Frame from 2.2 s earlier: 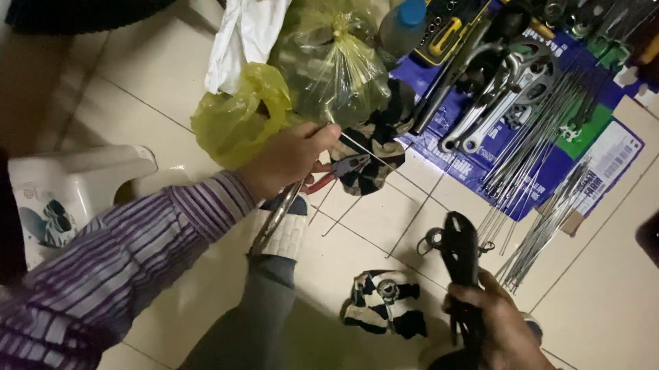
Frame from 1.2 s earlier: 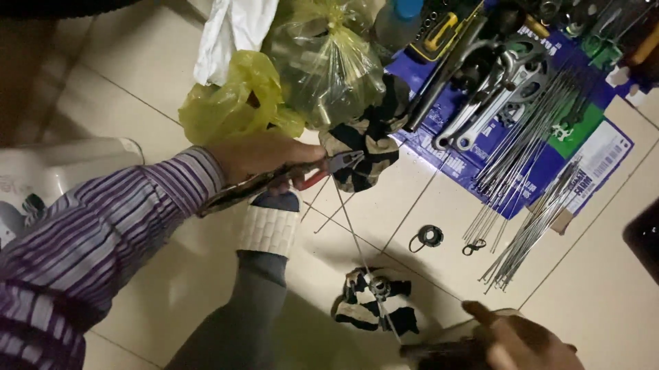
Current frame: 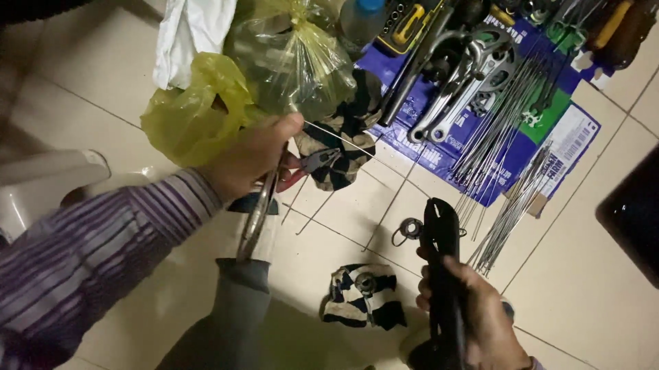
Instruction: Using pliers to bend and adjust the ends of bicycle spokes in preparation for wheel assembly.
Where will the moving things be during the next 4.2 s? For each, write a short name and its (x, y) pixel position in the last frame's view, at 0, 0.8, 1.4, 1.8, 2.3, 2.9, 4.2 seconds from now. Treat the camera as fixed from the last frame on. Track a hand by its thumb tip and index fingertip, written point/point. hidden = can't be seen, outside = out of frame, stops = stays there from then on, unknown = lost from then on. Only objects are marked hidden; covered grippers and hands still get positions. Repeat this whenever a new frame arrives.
silver locking pliers: (266, 195) (248, 173) (308, 159) (284, 181) (235, 185) (261, 164) (257, 175)
black locking pliers: (444, 277) (483, 269) (421, 307) (467, 252) (504, 274) (488, 288) (503, 264)
thin metal bicycle spoke: (368, 155) (350, 217) (358, 226) (389, 151) (374, 183) (359, 214) (405, 149)
left hand: (293, 118)/(300, 139) (294, 145)/(284, 168) (323, 183)/(345, 160) (327, 141)/(326, 134) (301, 129)/(299, 161) (305, 144)/(312, 138) (282, 109)/(307, 102)
right hand: (450, 263)/(428, 263) (469, 270)/(461, 257) (439, 344)/(429, 322) (445, 260)/(443, 254) (467, 299)/(500, 263) (477, 299)/(449, 265) (499, 311)/(479, 266)

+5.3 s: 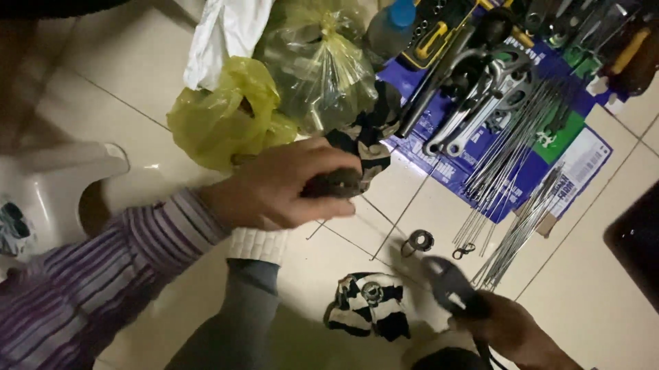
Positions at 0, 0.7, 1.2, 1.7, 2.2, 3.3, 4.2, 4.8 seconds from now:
silver locking pliers: (332, 185) (264, 195) (267, 179) (340, 162) (278, 207) (315, 159) (270, 195) (281, 168)
black locking pliers: (458, 296) (495, 296) (471, 323) (445, 318) (491, 284) (427, 344) (491, 282) (509, 325)
thin metal bicycle spoke: (392, 225) (405, 176) (359, 248) (387, 223) (405, 179) (359, 236) (397, 171) (386, 227)
left hand: (348, 215)/(355, 187) (311, 134)/(306, 160) (315, 165)/(286, 187) (359, 186)/(363, 167) (327, 144)/(319, 175) (329, 179)/(341, 177) (312, 132)/(321, 152) (320, 137)/(335, 140)
right hand: (453, 328)/(455, 315) (501, 305)/(473, 282) (460, 331)/(444, 312) (458, 356)/(448, 337) (477, 289)/(468, 257) (455, 297)/(453, 298) (493, 278)/(474, 275) (494, 325)/(498, 315)

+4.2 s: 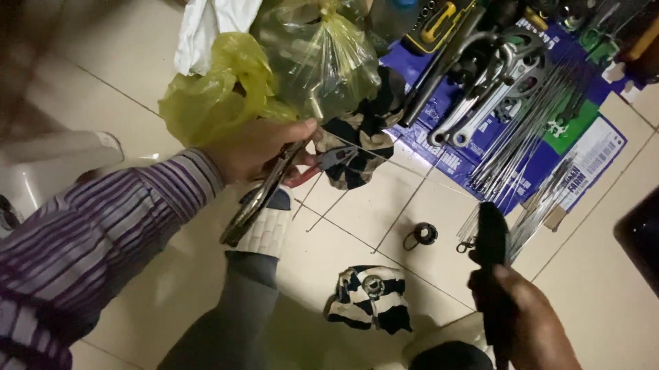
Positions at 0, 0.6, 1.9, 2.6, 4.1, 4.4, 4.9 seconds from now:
silver locking pliers: (268, 189) (279, 161) (360, 141) (307, 157) (259, 182) (264, 165) (315, 164)
black locking pliers: (494, 280) (511, 323) (521, 280) (521, 322) (482, 302) (475, 305) (443, 314)
thin metal bicycle spoke: (399, 165) (387, 223) (461, 180) (395, 223) (357, 246) (354, 234) (372, 220)
left hand: (311, 124)/(320, 145) (320, 129)/(336, 132) (391, 177)/(397, 113) (348, 148)/(350, 157) (307, 173)/(283, 193) (312, 160)/(287, 178) (328, 199)/(351, 168)
right hand: (496, 277)/(477, 273) (495, 323)/(500, 313) (508, 302)/(509, 262) (503, 331)/(487, 307) (465, 313)/(451, 288) (466, 318)/(433, 294) (463, 348)/(455, 299)

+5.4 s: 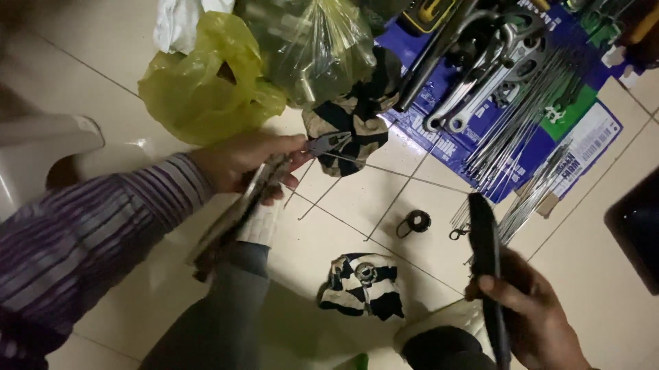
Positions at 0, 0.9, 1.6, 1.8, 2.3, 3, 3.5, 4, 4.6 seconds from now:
silver locking pliers: (245, 206) (311, 155) (210, 177) (224, 164) (301, 158) (275, 166) (321, 153) (309, 163) (338, 158)
black locking pliers: (488, 272) (439, 296) (475, 296) (446, 331) (444, 283) (490, 282) (519, 300) (482, 317) (466, 326)
thin metal bicycle spoke: (391, 172) (370, 207) (389, 192) (333, 251) (370, 201) (434, 168) (412, 203) (385, 213) (382, 234)
left hand: (302, 140)/(298, 163) (330, 178)/(341, 143) (290, 123)/(292, 147) (290, 157)/(275, 177) (317, 188)/(332, 150) (337, 94)/(341, 110) (397, 128)/(382, 135) (380, 131)/(377, 131) (386, 159)/(385, 153)
right hand: (481, 281)/(475, 250) (446, 334)/(449, 312) (450, 354)/(451, 291) (436, 332)/(441, 326) (455, 323)/(446, 308) (468, 321)/(473, 278) (504, 297)/(501, 262) (469, 323)/(458, 287) (452, 332)/(442, 298)

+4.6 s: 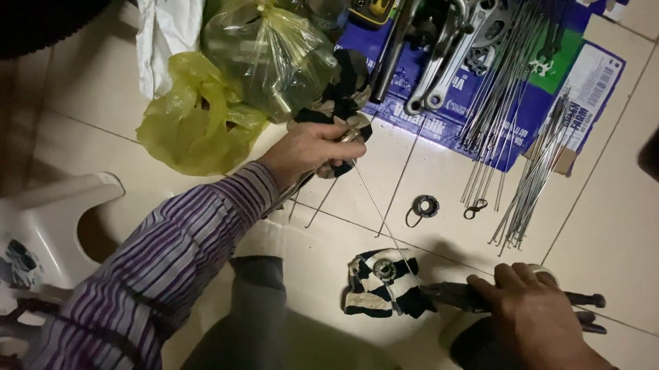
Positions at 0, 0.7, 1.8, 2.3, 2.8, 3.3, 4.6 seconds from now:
silver locking pliers: (319, 162) (335, 149) (314, 163) stops
black locking pliers: (505, 301) (501, 281) (476, 282) (466, 285) (498, 275) (495, 285) (477, 289)
thin metal bicycle spoke: (386, 224) (397, 221) (390, 221) (402, 213) (443, 174) (440, 179) (429, 184)
left hand: (359, 150)/(363, 147) (333, 161)/(328, 163) (297, 191)/(288, 172) (293, 191)/(288, 191) (293, 182)/(293, 189) (293, 178)/(290, 186) (295, 184)/(289, 191)
right hand: (492, 311)/(471, 278) (495, 287)/(473, 273) (471, 288)/(456, 275) (458, 311)/(449, 295) (470, 284)/(480, 248) (474, 286)/(470, 261) (464, 284)/(455, 263)

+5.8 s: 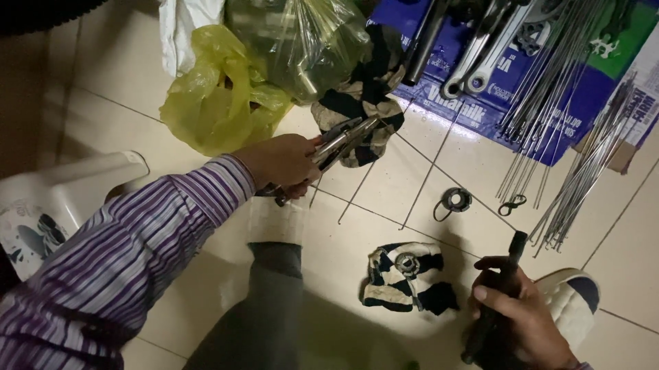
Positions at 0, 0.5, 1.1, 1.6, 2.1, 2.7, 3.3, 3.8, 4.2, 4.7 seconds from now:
left hand: (314, 178)/(312, 182) (311, 176)/(311, 182) (316, 164)/(315, 168) (314, 180)/(330, 164) (306, 183)/(306, 186) (315, 183)/(307, 182) (325, 187)/(322, 188) (324, 187)/(325, 189) (323, 190)/(330, 185) (323, 188)/(324, 189)
right hand: (481, 294)/(478, 267) (476, 293)/(474, 266) (474, 293)/(473, 265) (478, 295)/(474, 266) (476, 293)/(471, 266) (474, 293)/(465, 270) (473, 298)/(466, 265) stops

